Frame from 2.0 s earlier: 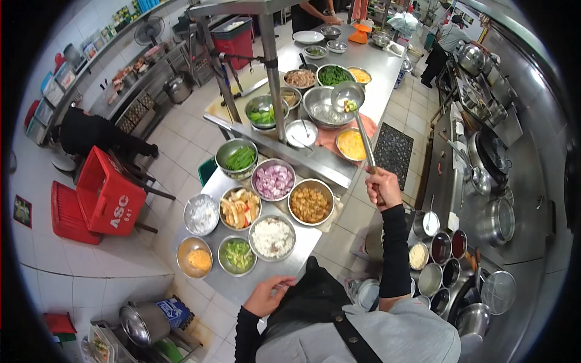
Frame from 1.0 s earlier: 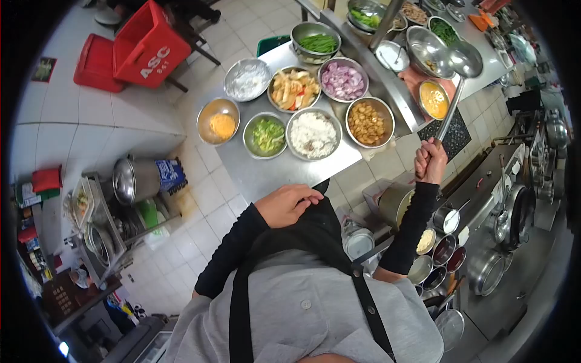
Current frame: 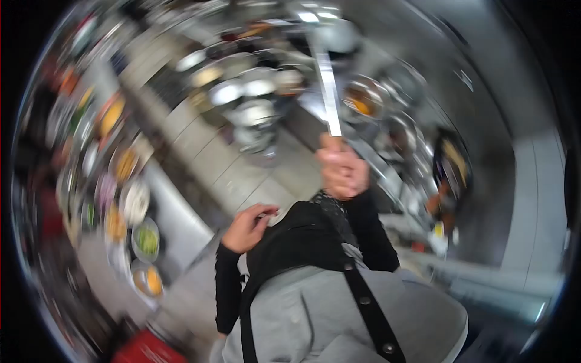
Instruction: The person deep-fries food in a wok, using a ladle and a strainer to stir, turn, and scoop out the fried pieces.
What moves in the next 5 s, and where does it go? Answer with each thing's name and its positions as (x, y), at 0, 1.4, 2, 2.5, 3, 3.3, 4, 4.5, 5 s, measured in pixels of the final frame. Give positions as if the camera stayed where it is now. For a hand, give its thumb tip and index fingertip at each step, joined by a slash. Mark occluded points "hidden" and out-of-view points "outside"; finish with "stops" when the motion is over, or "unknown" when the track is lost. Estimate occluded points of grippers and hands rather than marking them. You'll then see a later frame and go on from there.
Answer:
long steel ladle: (327, 80) (485, 213) (486, 200) (488, 199) (481, 184) (478, 180) (485, 181) (484, 191) (486, 195)
perforated steel skimmer: hidden (422, 171) (431, 173) (463, 142) (461, 146) (461, 145) (466, 149) (470, 155) (471, 157)
left hand: (267, 216)/(276, 208) (400, 188)/(393, 181) (431, 191)/(429, 193) (462, 174)/(461, 162) (463, 174)/(459, 158) (463, 169)/(458, 167) (468, 171)/(468, 171) (471, 173)/(471, 172) (472, 177)/(472, 176)
right hand: (333, 154)/(340, 152) (468, 239)/(468, 238) (477, 225)/(477, 222) (476, 207)/(474, 208) (471, 189)/(469, 190) (473, 187)/(472, 188) (477, 192)/(474, 193) (474, 202)/(472, 203) (481, 200)/(480, 201)

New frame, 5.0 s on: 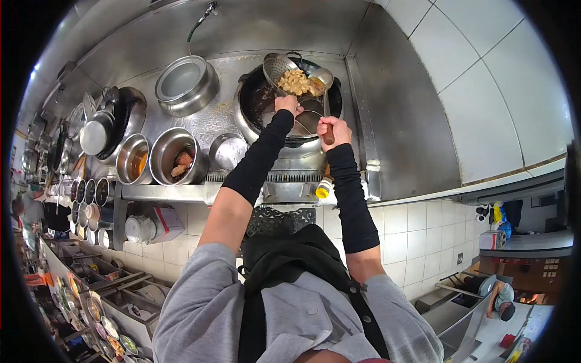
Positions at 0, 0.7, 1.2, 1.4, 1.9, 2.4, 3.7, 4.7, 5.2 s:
long steel ladle: (326, 102) (326, 84) (323, 92) (328, 75) (283, 124) (272, 112) (76, 231) (63, 302) (55, 289)
perforated steel skimmer: (282, 74) (287, 80) (289, 86) (282, 79) (270, 90) (224, 141) (230, 154) stops
batch of fried meat pieces: (300, 83) (293, 81) (290, 93) (280, 83) (264, 88) (242, 77) (56, 232) (61, 307) (68, 308)
left hand: (296, 97)/(294, 98) (273, 109)/(272, 110) (274, 116)/(273, 119) (272, 117)/(271, 118) (252, 126)/(254, 130) (200, 190)/(205, 195) unknown
right hand: (324, 118)/(325, 118) (332, 148)/(337, 136) (342, 157)/(344, 142) (340, 145)/(344, 128) (304, 150)/(294, 149) (316, 154)/(297, 149) (90, 238)/(90, 239) (66, 299)/(67, 298) (61, 290)/(61, 290)

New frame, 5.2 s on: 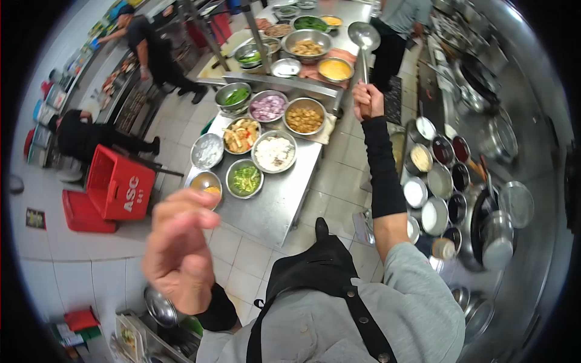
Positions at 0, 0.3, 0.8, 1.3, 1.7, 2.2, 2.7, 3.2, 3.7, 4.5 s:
long steel ladle: (364, 62) (441, 213) outside outside outside outside outside outside outside outside
right hand: (362, 83)/(361, 82) (423, 250)/(422, 246) outside outside outside outside outside outside outside outside

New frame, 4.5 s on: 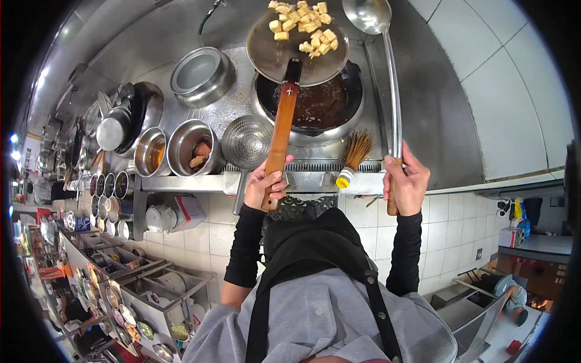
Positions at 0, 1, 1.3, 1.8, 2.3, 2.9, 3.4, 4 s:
long steel ladle: (392, 77) (331, 99) (334, 101) (342, 100) (373, 104) (375, 127) (360, 115) (365, 114)
mesh strainer with wooden handle: (293, 71) (303, 96) (304, 95) (297, 105) stops
batch of fried tofu cubes: (304, 25) (314, 81) (311, 85) (303, 91) (304, 85) stops
left hand: (280, 173)/(284, 153) (286, 175)/(291, 160) (286, 166)/(291, 152) (271, 162)/(280, 152) (267, 227)/(262, 225) (289, 244)/(287, 240) (286, 241)/(282, 239) (289, 235)/(286, 232)
right hand: (388, 159)/(394, 139) (350, 148)/(348, 147) (344, 150)/(343, 147) (358, 152)/(358, 141) (378, 166)/(387, 149) (378, 177)/(388, 161) (370, 170)/(378, 153) (377, 175)/(385, 156)

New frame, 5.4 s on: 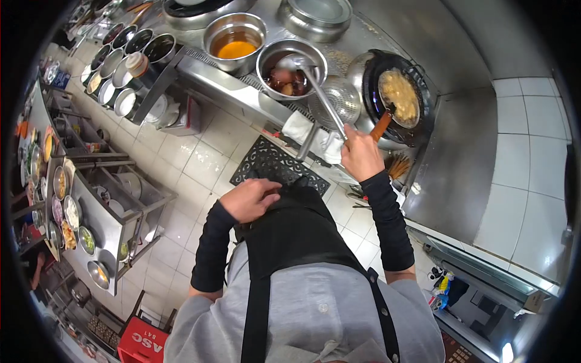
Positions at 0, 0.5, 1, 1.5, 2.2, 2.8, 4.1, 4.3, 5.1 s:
long steel ladle: (320, 95) (297, 92) (284, 86) (290, 86) (289, 81) (286, 76) (287, 75) (278, 77) (284, 80)
left hand: (277, 196)/(280, 187) (267, 191)/(272, 183) (247, 178)/(255, 171) (247, 160)/(257, 156) (237, 161)/(246, 156) (241, 163)/(250, 159) (236, 168)/(245, 164) (234, 169)/(242, 164) (224, 213)/(229, 210)
right hand: (350, 146)/(349, 129) (297, 133)/(301, 131) (294, 120)/(296, 125) (300, 124)/(305, 117) (306, 123)/(309, 123) (310, 106)/(314, 107) (310, 97)/(317, 95) (304, 117)/(307, 112) (317, 108)/(321, 104)

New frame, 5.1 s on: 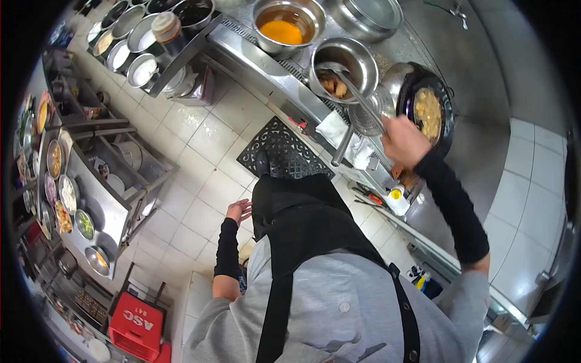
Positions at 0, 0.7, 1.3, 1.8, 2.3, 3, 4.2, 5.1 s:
long steel ladle: (359, 96) (365, 102) (416, 132) (449, 175) (475, 209) (461, 173) (440, 162) (444, 195)
mesh strainer with wooden handle: (422, 124) (422, 124) (422, 124) (422, 124) (429, 126) (433, 124) (393, 91) (433, 126)
batch of fried tofu cubes: (428, 113) (428, 113) (428, 113) (428, 113) (437, 120) (455, 123) (439, 113) (412, 181)
block of braised pork belly: (328, 83) (330, 80) (415, 81) (469, 147) (494, 203) (470, 172) (476, 212) (476, 212)
left hand: (245, 203)/(248, 200) (243, 196)/(250, 194) (298, 182)/(302, 181) (397, 167)/(399, 172) (417, 180)/(421, 172) (421, 221)/(424, 206) (340, 210)/(356, 183) (391, 212)/(399, 205)
right hand: (387, 138)/(389, 133) (383, 115)/(382, 123) (425, 179)/(418, 178) (444, 202)/(440, 201) (468, 224)/(465, 224) (454, 186)/(453, 189) (429, 175)/(427, 178) (428, 204)/(427, 205)

